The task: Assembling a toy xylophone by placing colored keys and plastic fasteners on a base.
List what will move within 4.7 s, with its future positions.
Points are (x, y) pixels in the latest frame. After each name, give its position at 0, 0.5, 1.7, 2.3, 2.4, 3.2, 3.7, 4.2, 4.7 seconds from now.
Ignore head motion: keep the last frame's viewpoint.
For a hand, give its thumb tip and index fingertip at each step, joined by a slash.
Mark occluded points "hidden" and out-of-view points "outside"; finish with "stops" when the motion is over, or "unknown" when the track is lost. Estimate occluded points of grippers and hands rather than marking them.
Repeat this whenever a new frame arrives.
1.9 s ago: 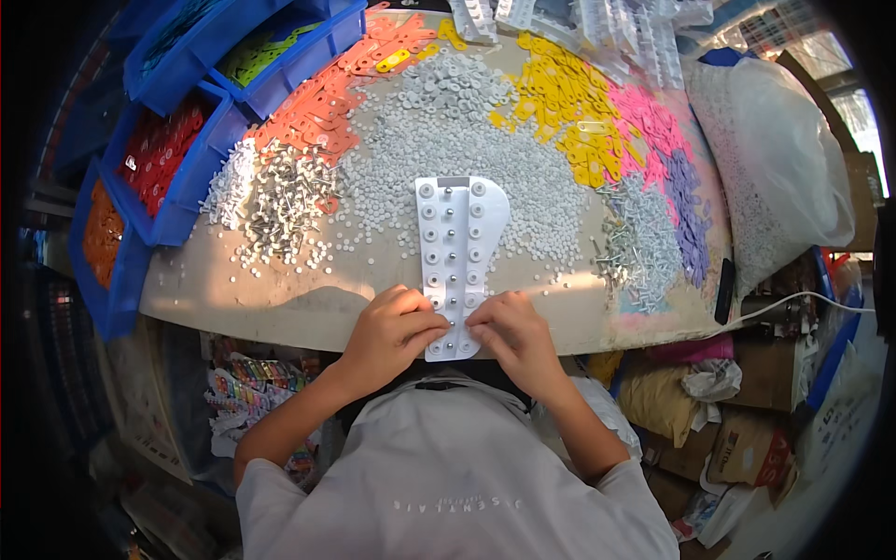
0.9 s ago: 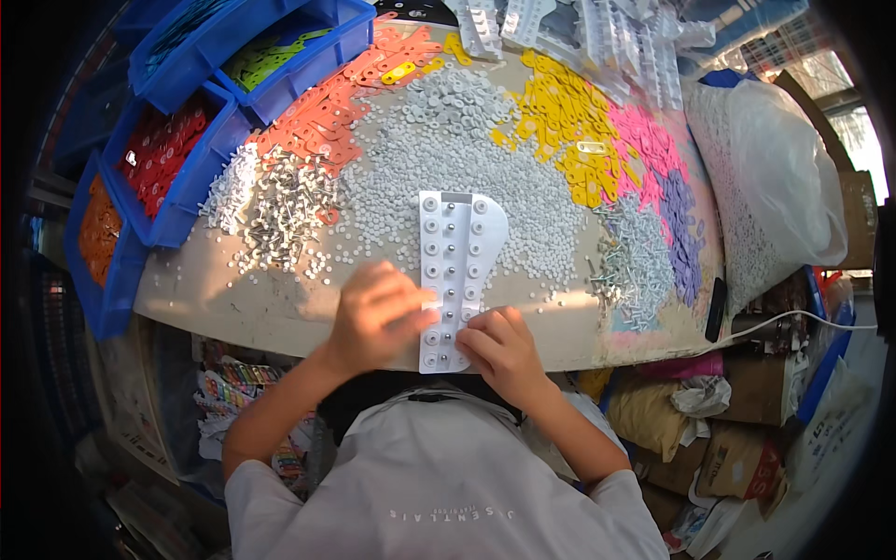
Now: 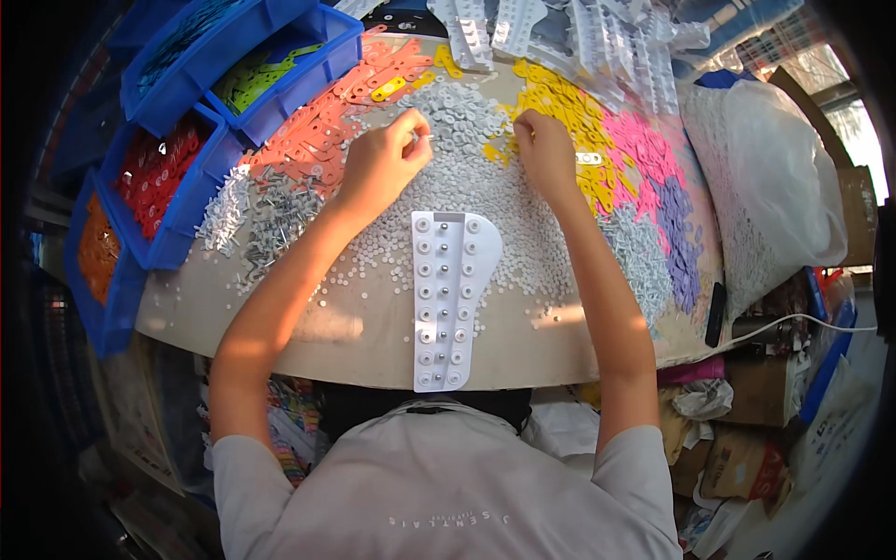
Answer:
small white washer: (426, 137) (386, 301) (433, 377) stops
small white washer: hidden (518, 151) (458, 379) stops
left hand: (421, 145)/(418, 142) (384, 301)/(381, 296) (430, 382)/(431, 374) (429, 384)/(440, 370) (428, 384)/(439, 371) (432, 379)/(437, 372) (314, 325)/(301, 294) (130, 275)/(126, 272) (142, 290)/(139, 296)
right hand: (515, 129)/(520, 133) (517, 153)/(522, 150) (464, 378)/(469, 370) (463, 378)/(466, 368) (462, 377)/(465, 369) (463, 376)/(468, 370) (526, 304)/(527, 290) (225, 229)/(214, 203) (223, 177)/(233, 151)

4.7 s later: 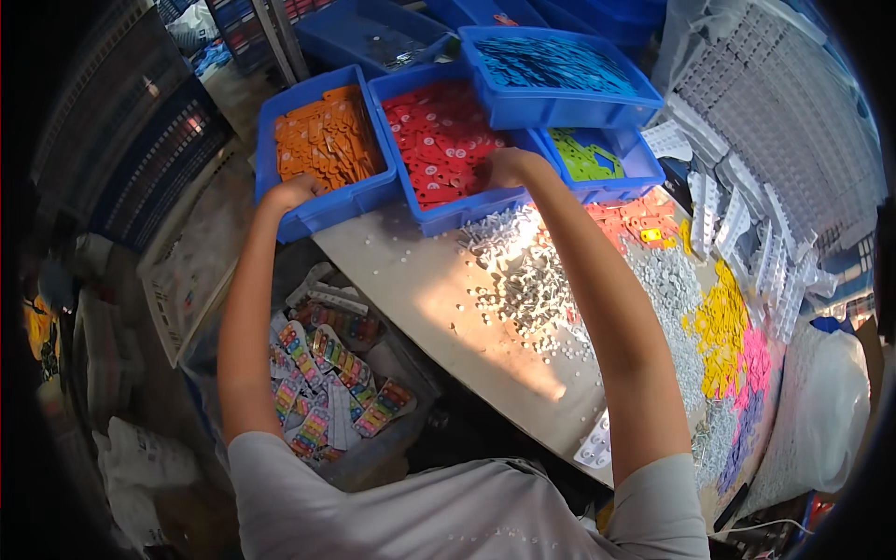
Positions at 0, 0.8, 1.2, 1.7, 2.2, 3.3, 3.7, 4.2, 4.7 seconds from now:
orange xylophone key: hidden hidden (287, 131) (584, 339) (617, 362) (648, 353) stops
red xylophone key: hidden (553, 212) (633, 335) (663, 390) (643, 367) stops
left hand: (317, 207)/(310, 207) (321, 206)/(322, 205) (287, 140)/(288, 136) (560, 339)/(567, 332) (591, 355)/(594, 350) (632, 345)/(636, 333) (633, 269)/(639, 244) (502, 88)/(496, 78) (525, 68)/(517, 76)
right hand: (479, 192)/(493, 177) (565, 207)/(549, 215) (629, 338)/(620, 319) (659, 394)/(660, 394) (640, 366)/(644, 360) (624, 360)/(669, 340) (629, 363)/(668, 342) (632, 281)/(643, 263) (589, 160)/(588, 148)

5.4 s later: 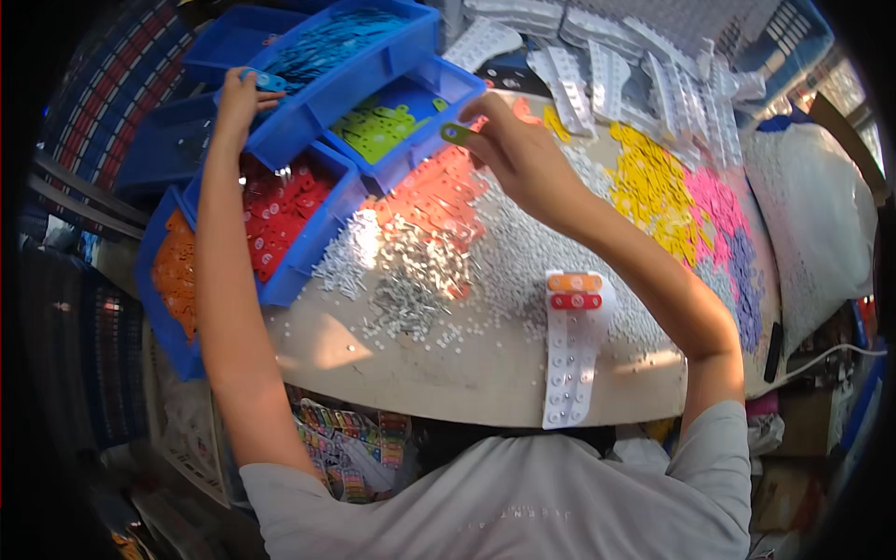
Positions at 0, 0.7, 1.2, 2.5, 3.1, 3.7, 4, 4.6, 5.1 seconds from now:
blue xylophone key: (266, 81) (526, 294) (579, 322) stops
green xylophone key: (459, 134) (572, 343) stops
salmon xylophone key: hidden hidden hidden hidden (414, 261) (513, 330) (563, 356) (576, 359) (573, 359)
yellow xylophone key: hidden hidden hidden hidden hidden (633, 309) (621, 358) (633, 358) (604, 362)
left hand: (254, 67)/(257, 67) (498, 298)/(502, 277) (560, 320)/(556, 312) (445, 298)/(458, 286) (412, 257)/(408, 254) (497, 333)/(499, 333) (546, 355)/(540, 352) (562, 356)/(557, 350) (552, 354)/(551, 344)
right hand: (465, 141)/(468, 128) (569, 340)/(575, 331) (557, 338)/(590, 296) (623, 289)/(626, 277) (600, 214)/(604, 212) (640, 319)/(637, 312) (630, 362)/(630, 362) (629, 366)/(631, 342) (616, 369)/(610, 355)

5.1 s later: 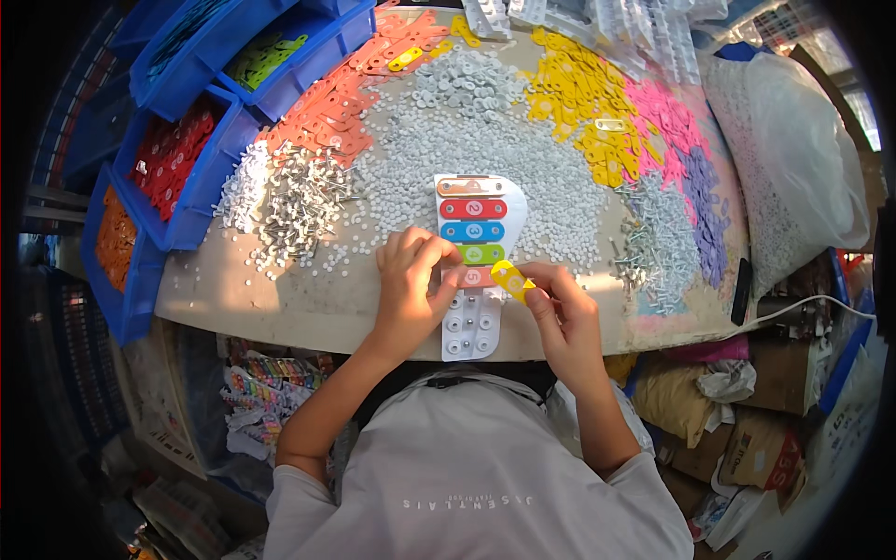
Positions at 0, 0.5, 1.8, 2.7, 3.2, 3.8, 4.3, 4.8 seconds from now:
yellow xylophone key: (514, 281) (470, 302) stops
pink xylophone key: hidden hidden hidden (472, 345) (468, 326) stops
purple xylophone key: hidden hidden hidden hidden hidden hidden (708, 259) (660, 286)
left hand: (456, 275)/(452, 262) (445, 297)/(425, 258) (395, 272)/(396, 276) (467, 352)/(460, 353) (453, 321)/(433, 290) (412, 308)/(398, 289) (405, 297)/(399, 286) (402, 309)/(399, 295)
right hand: (530, 290)/(522, 273) (488, 303)/(485, 289) (637, 164)/(645, 162) (490, 351)/(492, 338) (482, 321)/(494, 318) (643, 262)/(643, 261) (705, 252)/(707, 262) (658, 278)/(660, 256)

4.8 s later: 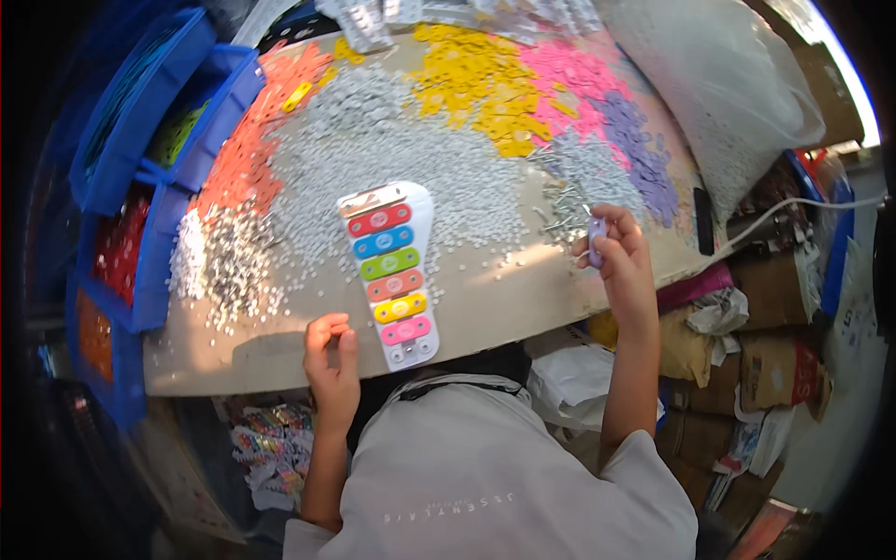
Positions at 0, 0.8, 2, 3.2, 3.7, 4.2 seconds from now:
purple xylophone key: (596, 241) (415, 353) stops
left hand: (349, 332)/(343, 320) (406, 352)/(382, 321) (187, 302)/(188, 302) (348, 200)/(355, 202) (363, 194)/(359, 203) (374, 194)/(366, 198)
right hand: (595, 232)/(592, 210) (441, 339)/(461, 334) (585, 247)/(588, 246) (413, 183)/(411, 188) (405, 184)/(427, 196) (410, 189)/(437, 195)

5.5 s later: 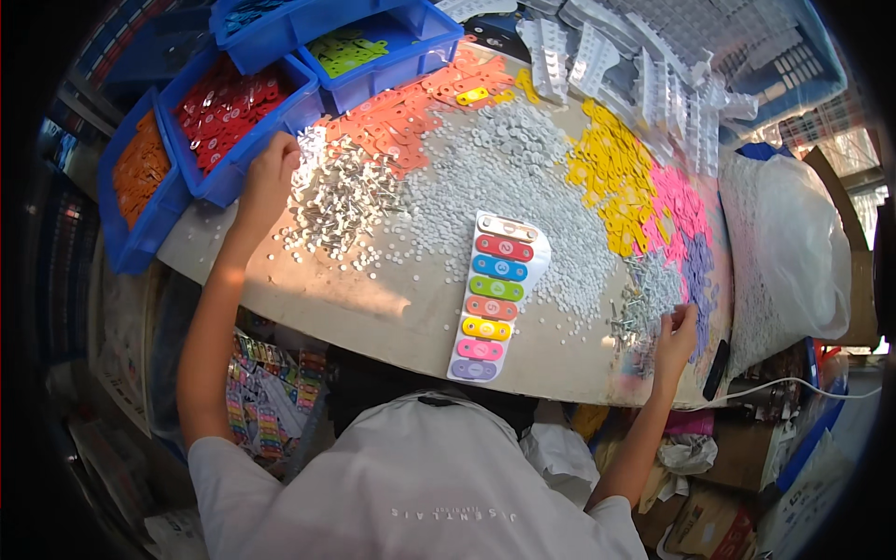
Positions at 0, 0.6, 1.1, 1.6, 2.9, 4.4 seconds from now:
white plastic pin: (298, 147) (482, 236) stops
white plastic pin: hidden hidden hidden hidden (304, 150) (479, 259)
white plastic pin: hidden hidden hidden hidden (659, 320) (563, 295)
left hand: (295, 155)/(295, 153) (479, 237)/(480, 239) (486, 237)/(470, 219) (500, 245)/(480, 237) (308, 154)/(300, 159) (480, 261)/(475, 256)
right hand: (670, 313)/(674, 312) (542, 251)/(551, 249) (528, 248)/(542, 242) (523, 250)/(541, 249) (658, 322)/(661, 322) (568, 291)/(569, 285)

